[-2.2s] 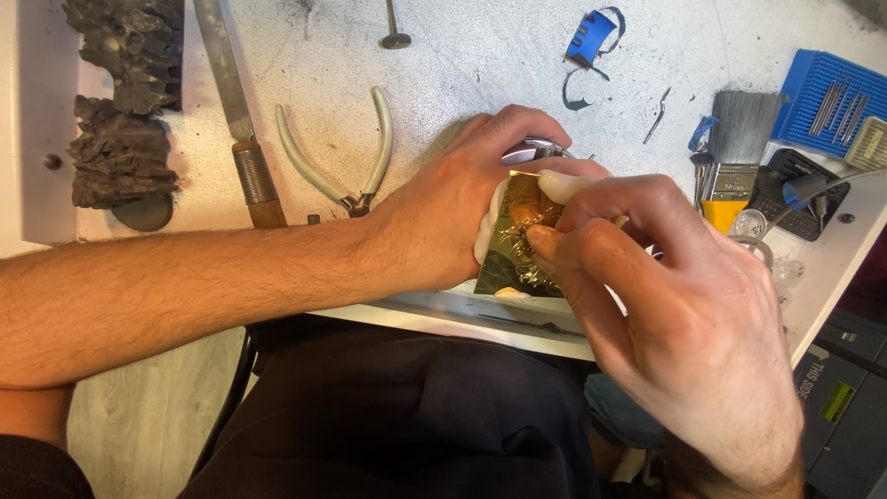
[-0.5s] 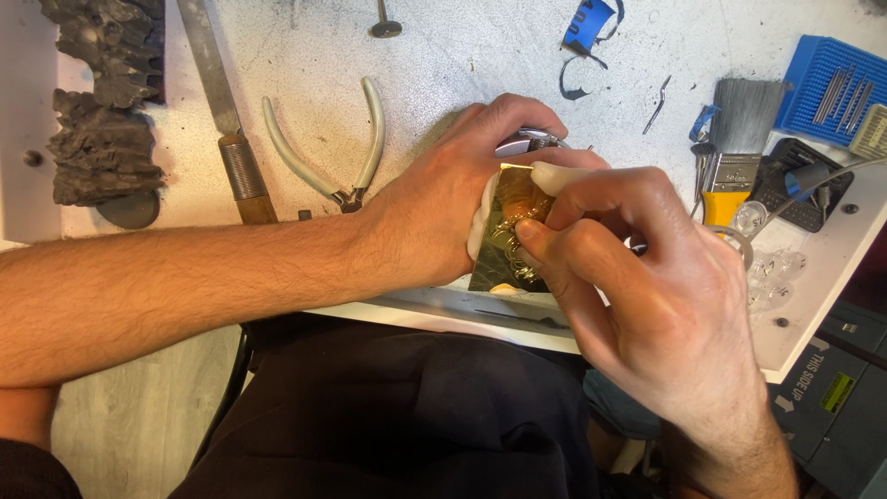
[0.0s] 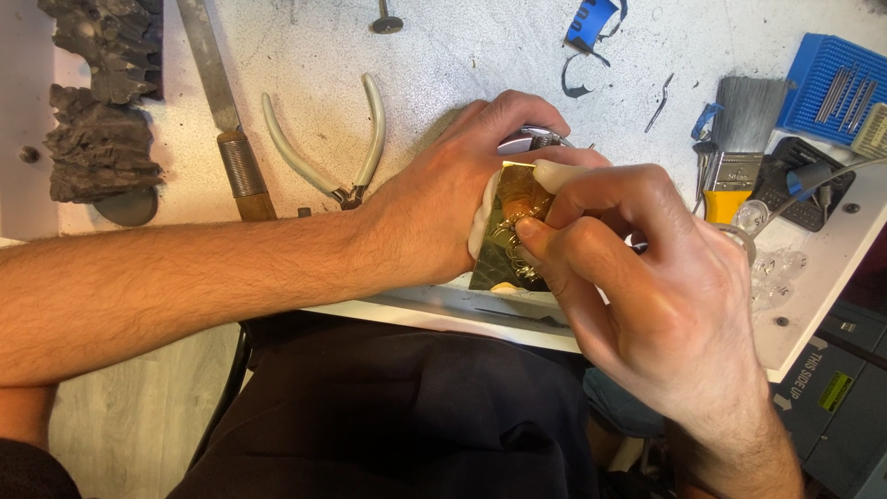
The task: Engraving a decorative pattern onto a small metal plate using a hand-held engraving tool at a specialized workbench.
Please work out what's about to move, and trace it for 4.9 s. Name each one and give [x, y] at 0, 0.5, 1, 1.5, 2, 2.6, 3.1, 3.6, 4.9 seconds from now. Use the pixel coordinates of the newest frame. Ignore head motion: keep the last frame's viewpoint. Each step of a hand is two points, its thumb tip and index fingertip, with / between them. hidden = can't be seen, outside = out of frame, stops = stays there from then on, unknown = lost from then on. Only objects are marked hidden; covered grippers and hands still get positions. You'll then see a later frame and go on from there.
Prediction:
hand-held engraving tool: [632, 244] [629, 242] [629, 241] [627, 240] [626, 240] [628, 240] [650, 240] [633, 249] [619, 256]
left hand: [494, 221]/[540, 211] [491, 223]/[548, 209] [491, 227]/[548, 204] [520, 228]/[533, 220] [510, 227]/[527, 219] [536, 229]/[541, 213] [547, 246]/[584, 181] [554, 246]/[598, 181] [550, 229]/[584, 193]
right hand: [538, 226]/[579, 264] [536, 224]/[575, 265] [536, 223]/[572, 264] [533, 224]/[579, 259] [534, 221]/[561, 245] [534, 221]/[557, 241] [569, 250]/[575, 216] [552, 246]/[560, 221] [538, 234]/[531, 222]

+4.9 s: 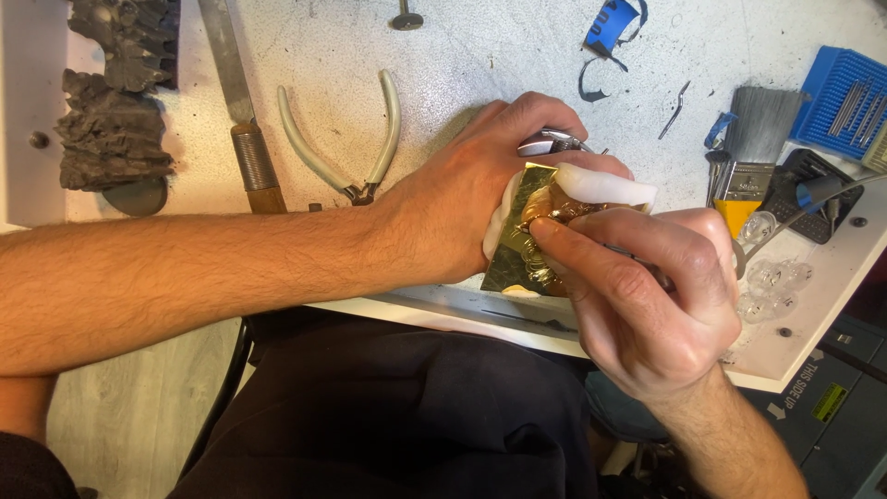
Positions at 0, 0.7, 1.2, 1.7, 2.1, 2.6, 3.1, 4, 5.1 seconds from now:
hand-held engraving tool: [640, 262] [652, 272] [652, 272] [645, 267] [644, 265] [641, 266] [638, 265] [736, 308] [790, 213]
left hand: [566, 232]/[603, 198] [575, 246]/[616, 187] [573, 241]/[619, 187] [557, 232]/[617, 188] [543, 228]/[598, 196] [554, 226]/[612, 194] [553, 225]/[591, 207] [553, 262]/[620, 172] [560, 260]/[603, 148]
right hand: [558, 237]/[551, 225] [571, 249]/[572, 233] [571, 242]/[565, 230] [567, 236]/[555, 228] [559, 238]/[554, 227] [558, 233]/[551, 228] [559, 236]/[549, 226] [764, 318]/[796, 309] [798, 219]/[810, 200]

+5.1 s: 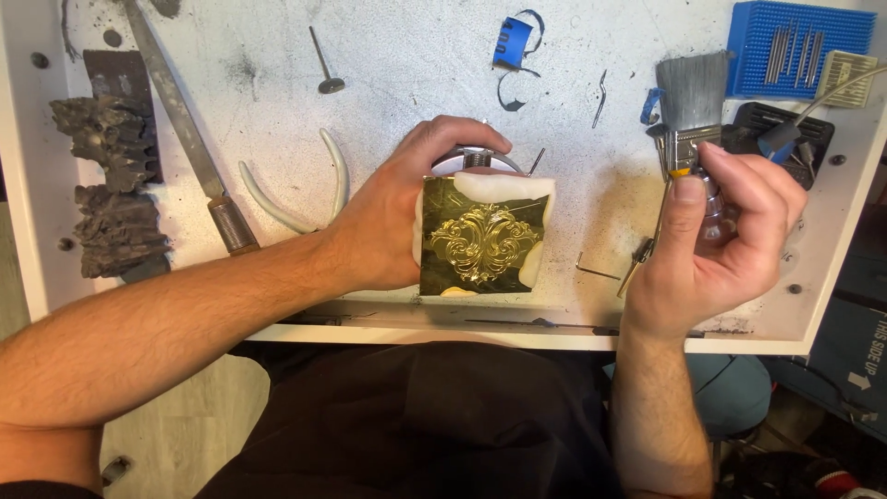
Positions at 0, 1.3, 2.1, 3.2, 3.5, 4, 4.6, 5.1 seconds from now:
hand-held engraving tool: [692, 173] [556, 242] [548, 236] [548, 236] [546, 237] [547, 235] [557, 245] [555, 244]
left hand: [498, 260]/[502, 154] [511, 256]/[521, 187] [510, 251]/[516, 190] [506, 241]/[520, 193] [509, 245]/[517, 196] [511, 250]/[514, 196] [498, 240]/[517, 195] [486, 236]/[518, 201]
right hand: [694, 177]/[709, 157] [483, 237]/[483, 223] [486, 235]/[478, 224] [504, 234]/[477, 229] [495, 234]/[481, 232] [499, 235]/[480, 225] [492, 237]/[470, 225] [491, 238]/[471, 233]

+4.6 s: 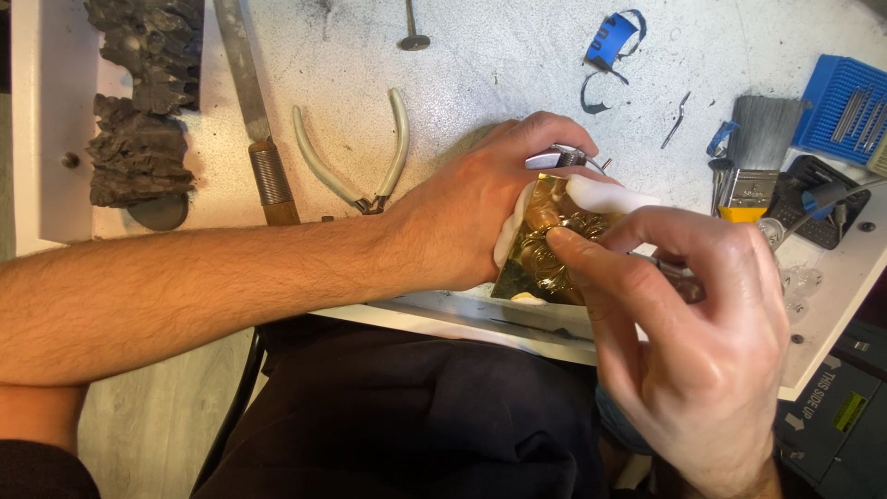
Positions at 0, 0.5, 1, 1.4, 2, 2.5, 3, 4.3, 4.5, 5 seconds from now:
left hand: [564, 246]/[603, 204] [552, 239]/[604, 211] [575, 246]/[610, 210] [579, 248]/[616, 210] [575, 247]/[605, 211] [576, 249]/[585, 224] [576, 241]/[591, 218] [582, 260]/[597, 205] [580, 258]/[597, 207] [574, 253]/[594, 208]

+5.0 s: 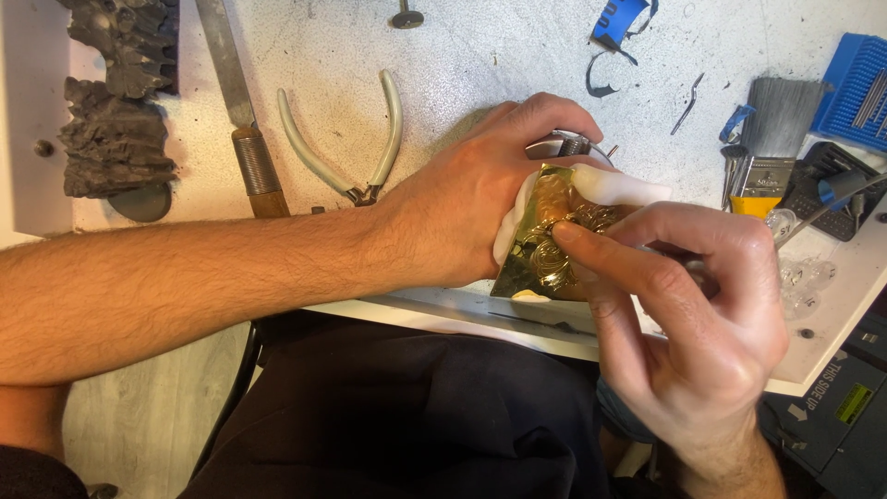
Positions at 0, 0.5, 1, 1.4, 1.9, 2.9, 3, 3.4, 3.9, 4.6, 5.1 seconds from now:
hand-held engraving tool: [683, 263] [685, 283] [687, 278] [688, 275] [688, 270] [682, 264] [682, 264] [681, 265] [678, 266] [690, 259] [683, 253]
left hand: [575, 246]/[597, 198] [569, 241]/[595, 203] [553, 231]/[593, 207] [567, 239]/[590, 211] [552, 236]/[591, 211] [584, 244]/[595, 210] [583, 243]/[592, 212] [568, 234]/[598, 203] [579, 237]/[592, 211] [591, 260]/[591, 209] [571, 251]/[593, 206]
right hand: [599, 243]/[581, 223] [591, 242]/[573, 229] [603, 240]/[574, 227] [611, 247]/[578, 230] [593, 239]/[578, 232] [581, 233]/[579, 231] [584, 234]/[579, 233] [576, 233]/[576, 231] [581, 232]/[573, 229] [610, 245]/[594, 217] [590, 239]/[581, 224]

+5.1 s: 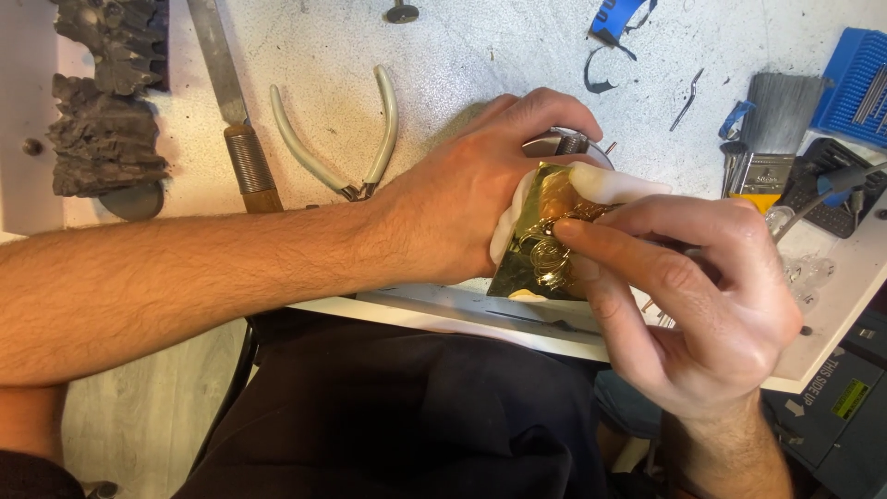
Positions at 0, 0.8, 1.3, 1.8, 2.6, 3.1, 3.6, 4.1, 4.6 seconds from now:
hand-held engraving tool: [682, 251] [677, 250] [682, 276] [681, 277] [677, 259] [677, 259] [677, 259] [678, 261] [683, 266]
left hand: [569, 248]/[591, 202] [576, 238]/[593, 197] [552, 236]/[588, 200] [545, 232]/[583, 206] [581, 255]/[597, 205] [577, 240]/[586, 215] [583, 238]/[586, 211] [581, 241]/[597, 204] [584, 261]/[601, 206]
right hand: [587, 237]/[579, 221] [582, 234]/[577, 220] [605, 234]/[569, 224] [609, 235]/[567, 229] [579, 233]/[573, 222] [583, 228]/[574, 224] [576, 226]/[574, 224] [578, 228]/[572, 226] [593, 256]/[598, 238]

